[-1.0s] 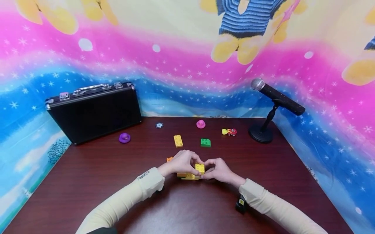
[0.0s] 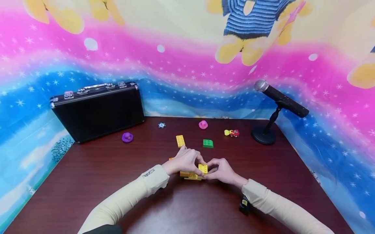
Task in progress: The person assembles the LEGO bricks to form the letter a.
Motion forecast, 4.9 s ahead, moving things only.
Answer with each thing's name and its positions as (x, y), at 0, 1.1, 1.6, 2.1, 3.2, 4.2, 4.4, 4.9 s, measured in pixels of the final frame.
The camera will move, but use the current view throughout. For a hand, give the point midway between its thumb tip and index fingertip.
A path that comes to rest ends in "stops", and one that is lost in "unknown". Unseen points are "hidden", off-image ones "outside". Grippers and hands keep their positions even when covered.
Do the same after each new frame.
orange LEGO brick: (171, 159) (171, 159) (171, 159) (171, 159) (171, 159) (171, 161) (174, 151) (201, 157)
left hand: (203, 170) (185, 170) (184, 171) (185, 171) (172, 160) (163, 159) (165, 152) (187, 160)

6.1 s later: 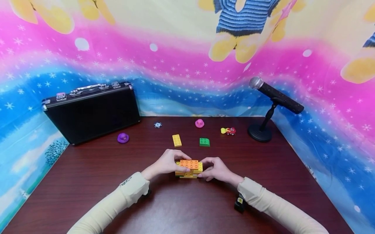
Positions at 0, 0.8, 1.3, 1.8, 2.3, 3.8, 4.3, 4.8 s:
flat rectangular yellow LEGO brick: (177, 140) (177, 140) (177, 140) (177, 140) (177, 140) (177, 142) (176, 140) (186, 149)
left hand: (187, 165) (188, 166) (187, 166) (188, 166) (180, 143) (173, 141) (170, 141) (179, 148)

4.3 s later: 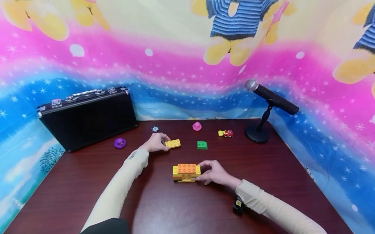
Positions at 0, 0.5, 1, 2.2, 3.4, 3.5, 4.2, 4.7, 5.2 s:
flat rectangular yellow LEGO brick: (173, 144) (183, 152) (186, 164) stops
left hand: (167, 145) (176, 152) (181, 164) (183, 168) (182, 170) (182, 170) (189, 168) stops

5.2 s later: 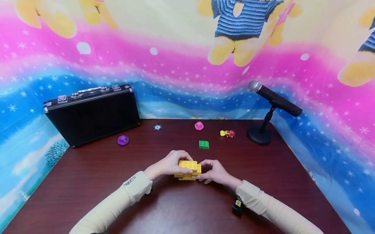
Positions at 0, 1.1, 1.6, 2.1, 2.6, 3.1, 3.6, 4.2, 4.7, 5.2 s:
yellow LEGO brick assembly: (187, 174) (186, 168) (184, 166) (184, 167) (183, 164) (182, 162) (182, 161) (182, 157) stops
small square yellow LEGO brick: (199, 168) (196, 163) (192, 162) (191, 162) (190, 158) (188, 156) (189, 155) (189, 152) stops
orange LEGO brick: hidden (186, 163) (185, 158) (184, 159) (183, 156) (181, 155) (182, 153) (181, 150) stops
flat rectangular yellow LEGO brick: (188, 165) (186, 158) (185, 155) (184, 156) (182, 153) (181, 152) (181, 150) (180, 148) stops
green LEGO brick: (204, 144) (204, 144) (204, 144) (204, 144) (204, 144) (203, 144) (201, 148) (201, 162) (196, 164) (197, 163)
left hand: (189, 168) (182, 165) (180, 165) (179, 165) (179, 160) (179, 160) (179, 158) (178, 155) stops
right hand: (194, 172) (193, 167) (190, 164) (190, 165) (202, 149) (202, 144) (201, 149) (199, 158) (193, 159) (193, 163)

